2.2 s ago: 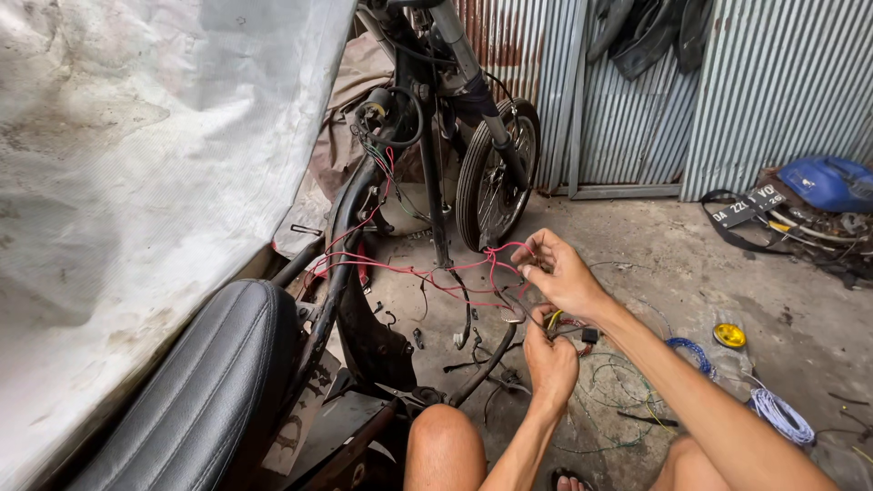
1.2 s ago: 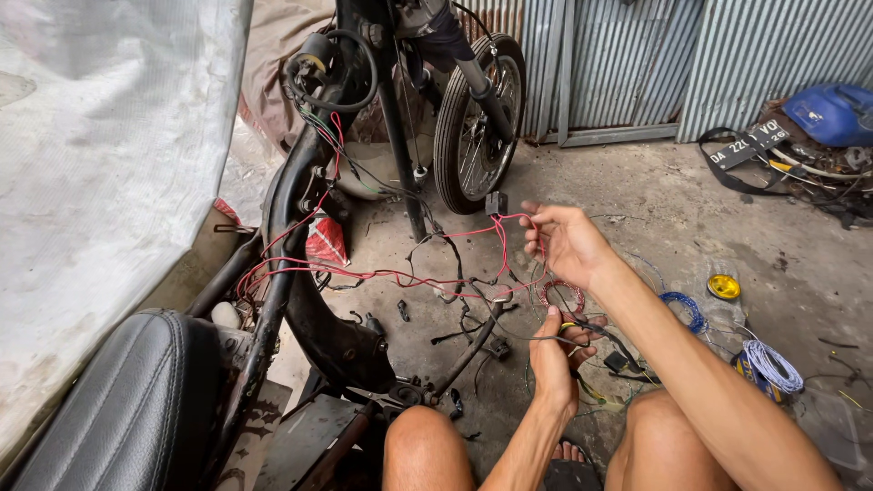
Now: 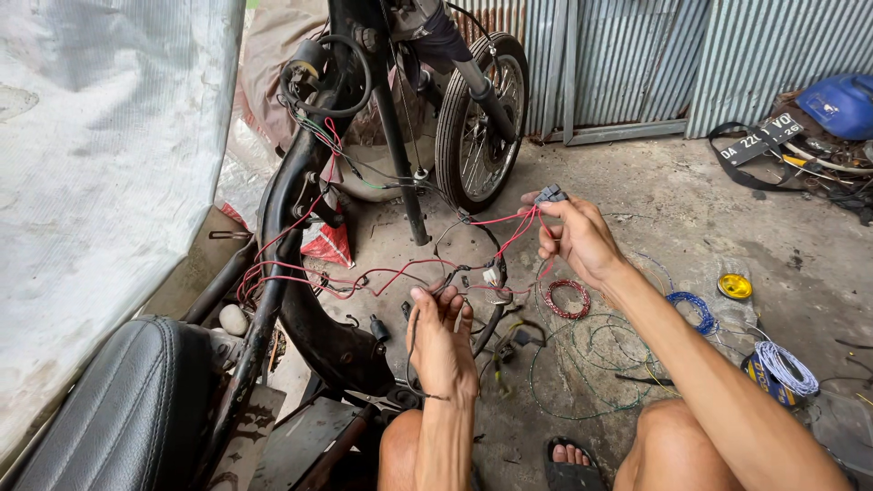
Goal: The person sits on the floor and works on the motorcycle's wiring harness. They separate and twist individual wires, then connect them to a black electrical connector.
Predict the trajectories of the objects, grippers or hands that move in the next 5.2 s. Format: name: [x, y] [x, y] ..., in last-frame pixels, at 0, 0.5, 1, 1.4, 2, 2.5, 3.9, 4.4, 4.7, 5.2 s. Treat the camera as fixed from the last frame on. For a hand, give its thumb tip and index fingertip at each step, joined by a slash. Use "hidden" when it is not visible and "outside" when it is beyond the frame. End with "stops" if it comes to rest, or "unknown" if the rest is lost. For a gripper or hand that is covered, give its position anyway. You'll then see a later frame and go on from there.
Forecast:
black electrical connector: [550, 196] [536, 198] [543, 200] [535, 204] [520, 205] [527, 202] [532, 214] [536, 211] [548, 202] [542, 205]
red and black wiring harness: [484, 273] [479, 276] [480, 278] [491, 272] [470, 283] [482, 288] [476, 291] [482, 296] [481, 293] [466, 285]
left hand: [417, 289]/[441, 285] [396, 298]/[432, 296] [457, 292]/[485, 291] [496, 290]/[484, 271] [449, 293]/[446, 287] [483, 304]/[480, 303] [468, 298]/[471, 291] [517, 329]/[518, 304] [423, 288]/[416, 263] [393, 288]/[379, 271]
right hand: [539, 205]/[527, 197] [524, 207]/[510, 199] [542, 204]/[513, 202] [532, 207]/[509, 200] [515, 204]/[505, 219] [523, 197]/[505, 211] [503, 225]/[498, 218] [508, 222]/[506, 216] [519, 207]/[516, 205] [515, 213]/[515, 208]

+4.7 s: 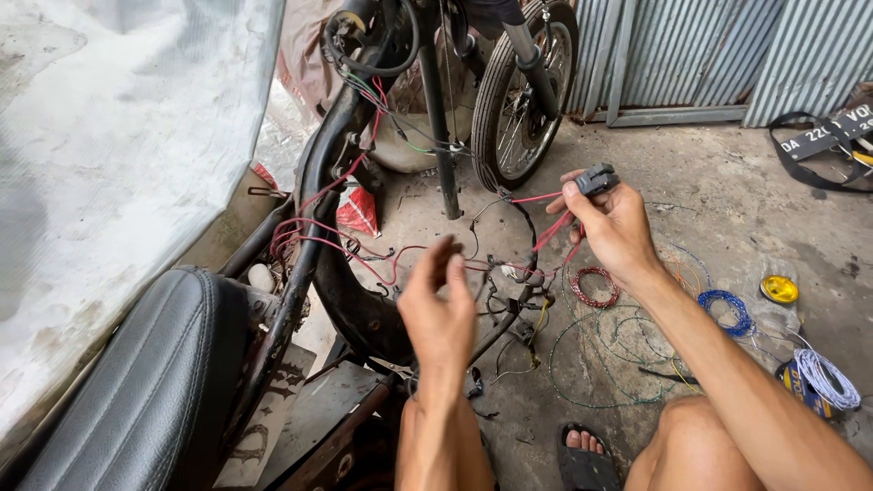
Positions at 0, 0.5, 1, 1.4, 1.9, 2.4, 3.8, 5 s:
black electrical connector: [596, 180] [593, 184] [583, 189] [573, 193] [573, 202] [593, 180] [553, 295] [553, 295]
red and black wiring harness: [516, 270] [501, 261] [497, 260] [496, 263] [506, 262] [498, 250] [486, 260] [497, 260]
left hand: [458, 260]/[452, 234] [427, 258]/[413, 239] [432, 261]/[399, 238] [451, 262]/[418, 238] [470, 238]/[466, 214] [483, 212]/[479, 208] [482, 217]/[485, 207] [484, 222]/[487, 206]
right hand: [566, 183]/[562, 181] [560, 189]/[560, 184] [553, 197]/[555, 187] [544, 206]/[546, 186] [540, 219]/[543, 189] [567, 196]/[565, 177] [496, 233]/[489, 225] [510, 234]/[499, 236]

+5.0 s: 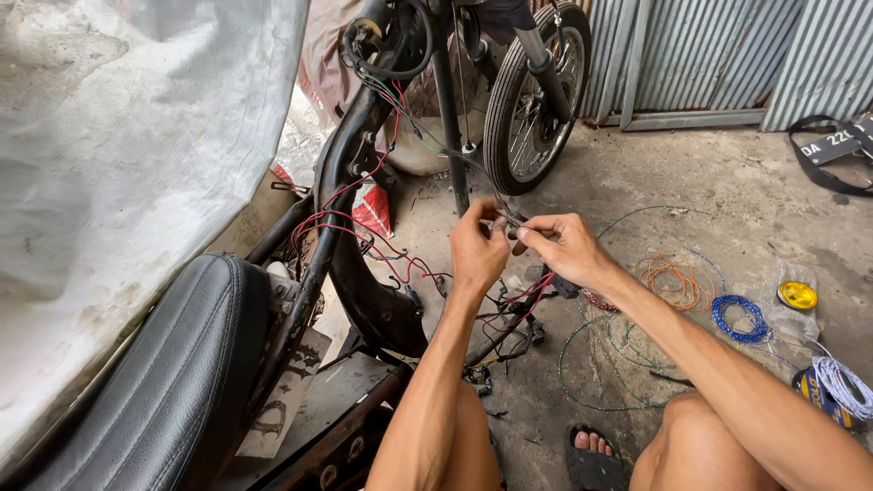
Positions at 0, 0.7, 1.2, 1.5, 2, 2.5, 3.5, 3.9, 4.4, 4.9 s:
left hand: [499, 223]/[503, 208] [521, 227]/[499, 205] [507, 230]/[498, 208] [509, 234]/[504, 208] [505, 237]/[486, 206] [518, 229]/[494, 209] [514, 244]/[499, 199] [513, 248]/[494, 205] [500, 233]/[490, 210] [476, 222]/[482, 231]
right hand: [525, 234]/[514, 237] [520, 243]/[510, 238] [527, 237]/[516, 238] [524, 240]/[514, 246] [523, 246]/[518, 244] [524, 244]/[516, 241] [525, 242]/[520, 243] [525, 239]/[522, 240] [530, 258]/[523, 263] [538, 261]/[532, 266]

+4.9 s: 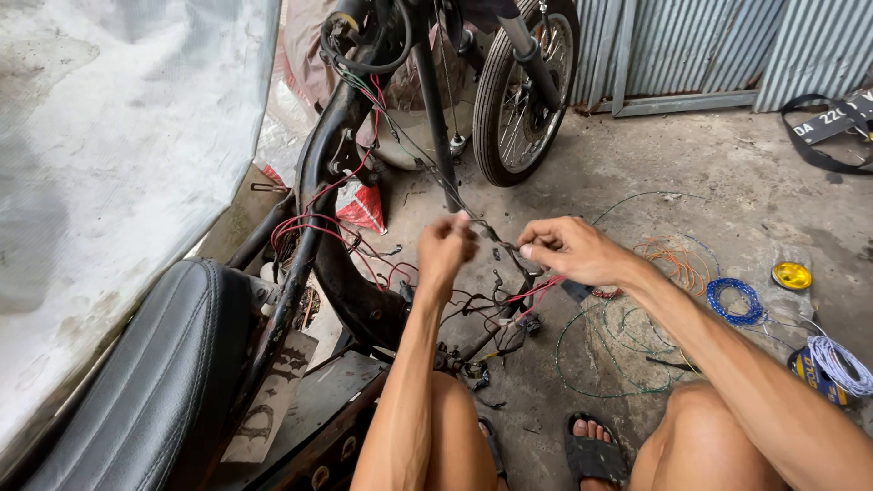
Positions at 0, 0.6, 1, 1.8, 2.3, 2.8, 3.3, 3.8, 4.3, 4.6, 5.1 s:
red and black wiring harness: [507, 248] [518, 255] [521, 256] [527, 259] [522, 252] [531, 248] [523, 253] [530, 252] [537, 245] [543, 247] [531, 248]
left hand: [463, 214]/[470, 223] [502, 228]/[495, 219] [518, 231]/[502, 213] [523, 238]/[488, 197] [515, 237]/[497, 182] [520, 236]/[511, 186] [516, 222]/[497, 203] [526, 246]/[510, 190] [537, 234]/[518, 202] [534, 236]/[529, 204] [534, 233]/[523, 211]
right hand: [526, 251]/[520, 256] [535, 250]/[524, 245] [535, 242]/[529, 243] [537, 243]/[531, 249] [550, 214]/[539, 221] [537, 231]/[536, 236] [531, 250]/[527, 251] [541, 257]/[534, 259] [542, 231]/[542, 239] [550, 230]/[548, 232] [542, 258]/[535, 260]

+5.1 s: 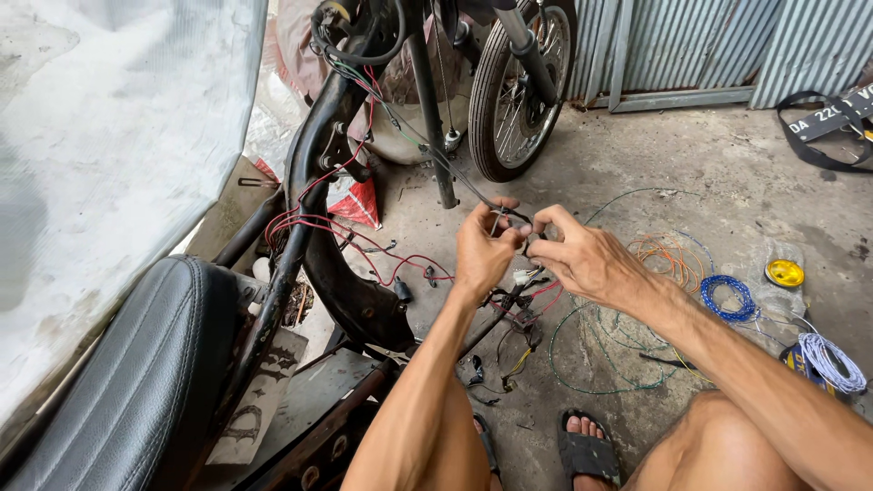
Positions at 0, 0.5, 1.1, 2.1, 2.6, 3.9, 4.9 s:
left hand: [529, 227]/[518, 205] [531, 257]/[516, 204] [523, 272]/[531, 210] [462, 226]/[468, 228] [452, 214]/[460, 216] [520, 230]/[525, 210] [532, 240]/[529, 238]
right hand: [538, 252]/[530, 255] [556, 250]/[545, 245] [543, 240]/[536, 245] [556, 235]/[545, 230] [556, 229]/[546, 225] [551, 221]/[547, 215] [542, 229]/[541, 228]

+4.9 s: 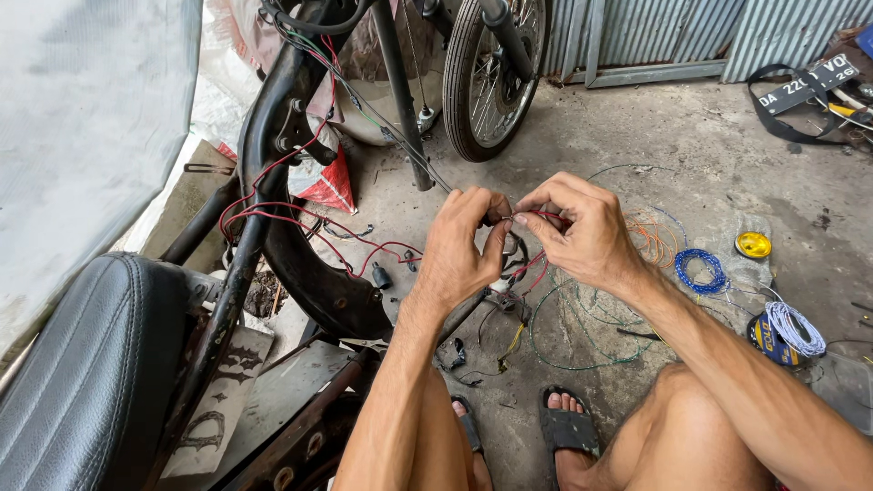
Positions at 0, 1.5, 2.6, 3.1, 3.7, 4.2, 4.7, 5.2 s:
left hand: [509, 222]/[507, 220] [512, 211]/[515, 209] [503, 216]/[511, 205] [506, 220]/[507, 212] [490, 212]/[498, 217] [499, 207]/[506, 216] [498, 221]/[499, 219] [506, 213]/[505, 209]

